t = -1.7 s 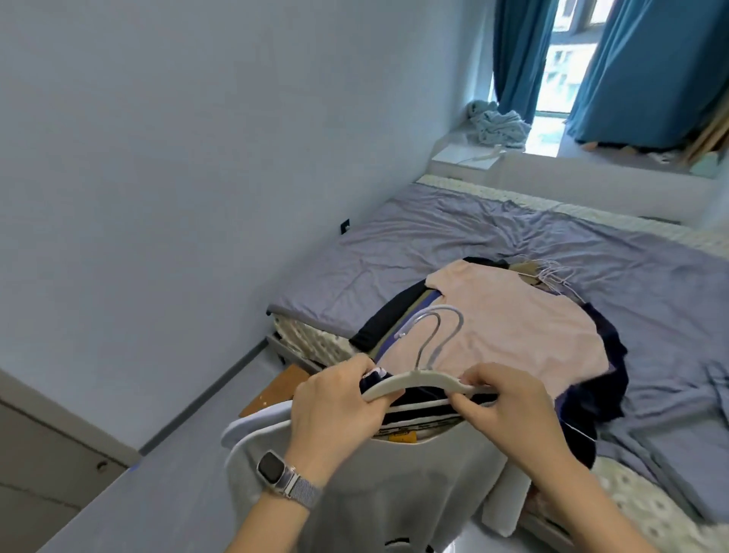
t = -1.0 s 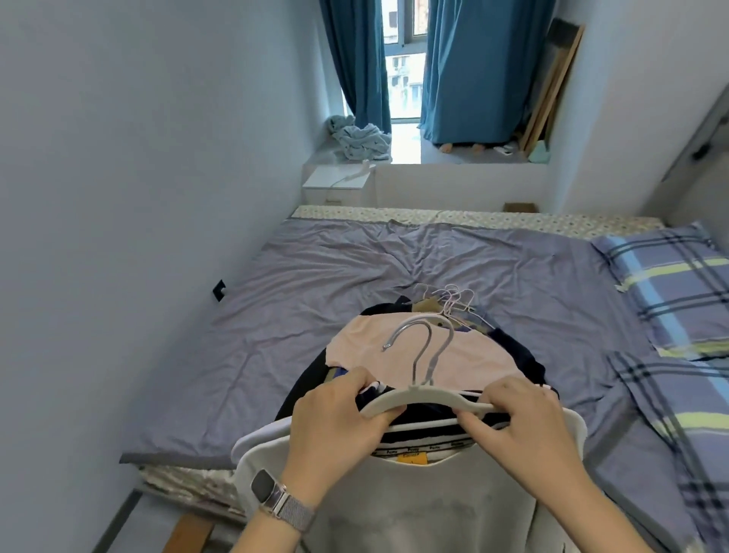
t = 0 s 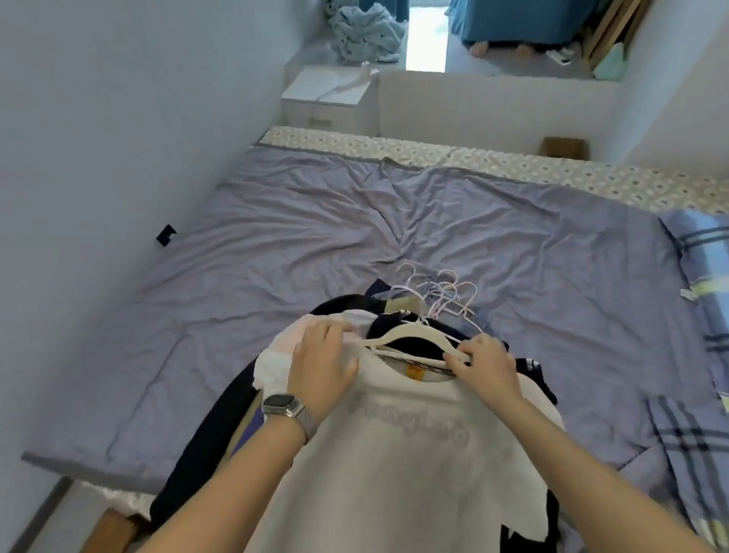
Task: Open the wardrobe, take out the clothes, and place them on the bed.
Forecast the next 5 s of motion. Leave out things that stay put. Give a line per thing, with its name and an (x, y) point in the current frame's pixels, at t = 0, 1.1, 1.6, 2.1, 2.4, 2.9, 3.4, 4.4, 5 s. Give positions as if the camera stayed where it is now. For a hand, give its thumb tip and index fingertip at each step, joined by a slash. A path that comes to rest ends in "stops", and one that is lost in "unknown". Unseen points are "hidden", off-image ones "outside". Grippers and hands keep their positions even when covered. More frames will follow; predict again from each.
white printed T-shirt bunch on hangers: (404, 462) (407, 415) stops
left hand: (354, 360)/(350, 332) outside/(198, 513) unknown
right hand: (447, 355)/(459, 368) (322, 493)/(332, 443) unknown

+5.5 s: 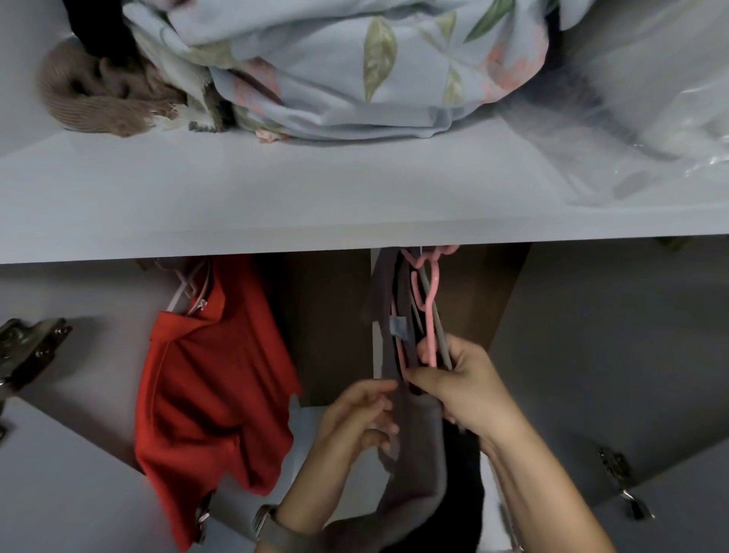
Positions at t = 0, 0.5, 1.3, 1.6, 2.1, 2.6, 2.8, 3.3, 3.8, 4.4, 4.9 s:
gray printed T-shirt on pink hanger: (410, 456) (443, 537) outside outside hidden hidden hidden hidden hidden hidden hidden
black shorts with yellow print on hanger: (459, 496) outside (478, 540) outside hidden hidden hidden hidden hidden hidden hidden
left hand: (393, 401)/(402, 388) (453, 409)/(464, 393) outside unknown
right hand: (411, 373)/(424, 372) (500, 493)/(510, 488) outside unknown

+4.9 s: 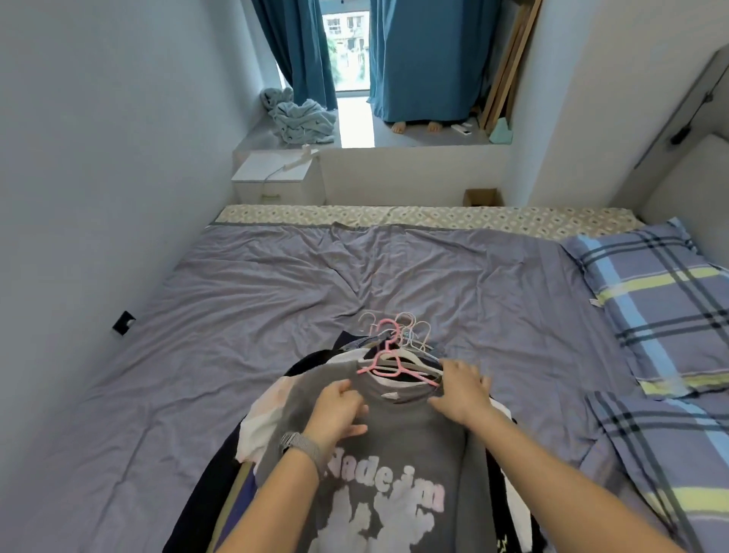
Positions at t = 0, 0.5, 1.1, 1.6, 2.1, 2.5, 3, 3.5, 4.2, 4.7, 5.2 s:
gray printed T-shirt on pink hanger: (382, 490) (379, 513) (354, 462) stops
left hand: (358, 397)/(349, 380) (247, 494)/(225, 458) unknown
right hand: (428, 396)/(440, 364) (300, 441)/(291, 395) unknown

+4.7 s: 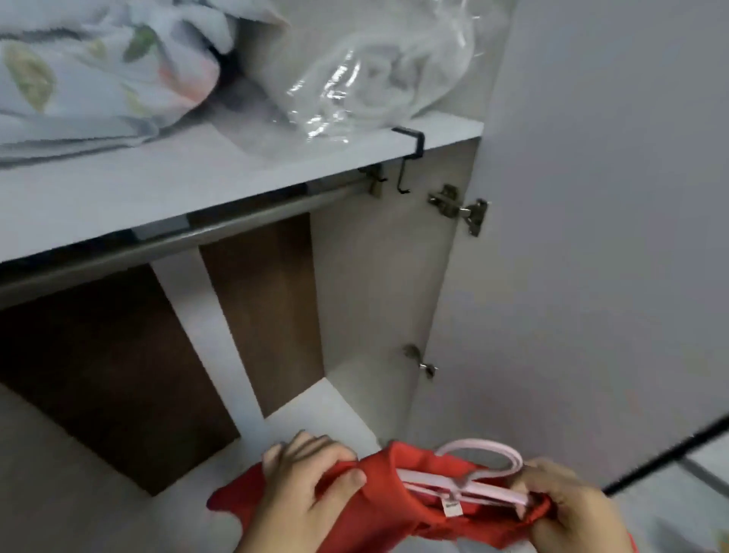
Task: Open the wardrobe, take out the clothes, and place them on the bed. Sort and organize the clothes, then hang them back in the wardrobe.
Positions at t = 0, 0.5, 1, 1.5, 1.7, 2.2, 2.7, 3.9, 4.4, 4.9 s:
red polo shirt on hanger: (382, 513) outside hidden hidden hidden hidden outside outside outside hidden
left hand: (373, 477)/(363, 457) outside unknown
right hand: (517, 496)/(499, 499) outside unknown

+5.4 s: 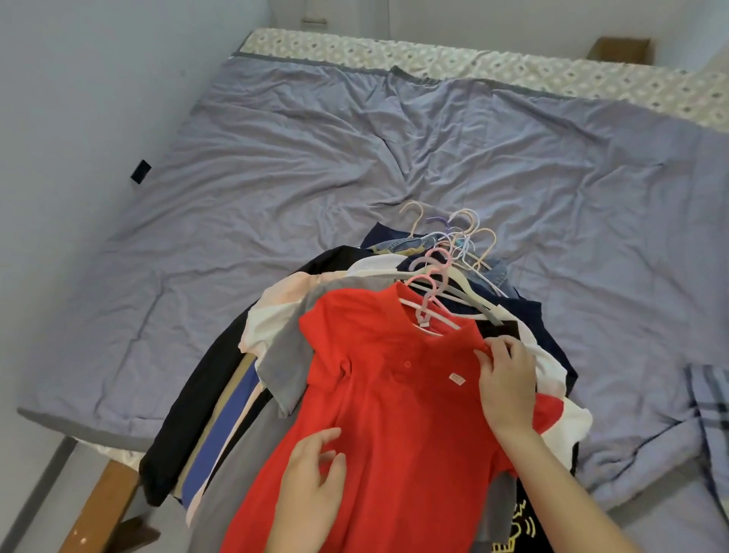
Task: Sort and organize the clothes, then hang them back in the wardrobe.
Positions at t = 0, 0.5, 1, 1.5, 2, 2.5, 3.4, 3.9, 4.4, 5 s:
gray printed T-shirt on pink hanger: (251, 450) (251, 450) (251, 450) (251, 450) (251, 450) (251, 450) (251, 450) (251, 450) (390, 401) (392, 399)
red polo shirt on hanger: (382, 439) (376, 529) outside outside outside outside (720, 482) stops
left hand: (342, 454)/(348, 430) (335, 462)/(339, 403) unknown
right hand: (481, 350)/(482, 350) (554, 552)/(537, 530) unknown

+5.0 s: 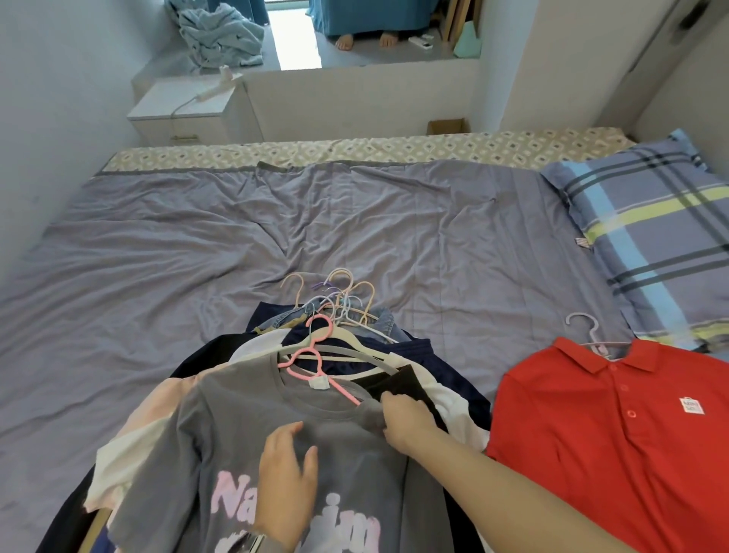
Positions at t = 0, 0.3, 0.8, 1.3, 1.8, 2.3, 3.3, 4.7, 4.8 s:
gray printed T-shirt on pink hanger: (308, 502) (302, 531) outside hidden hidden hidden hidden hidden hidden
left hand: (309, 453)/(301, 426) (322, 441)/(313, 415) (283, 433)/(259, 401) unknown
right hand: (391, 421)/(385, 404) (385, 442)/(379, 421) (397, 409)/(400, 433) outside unknown

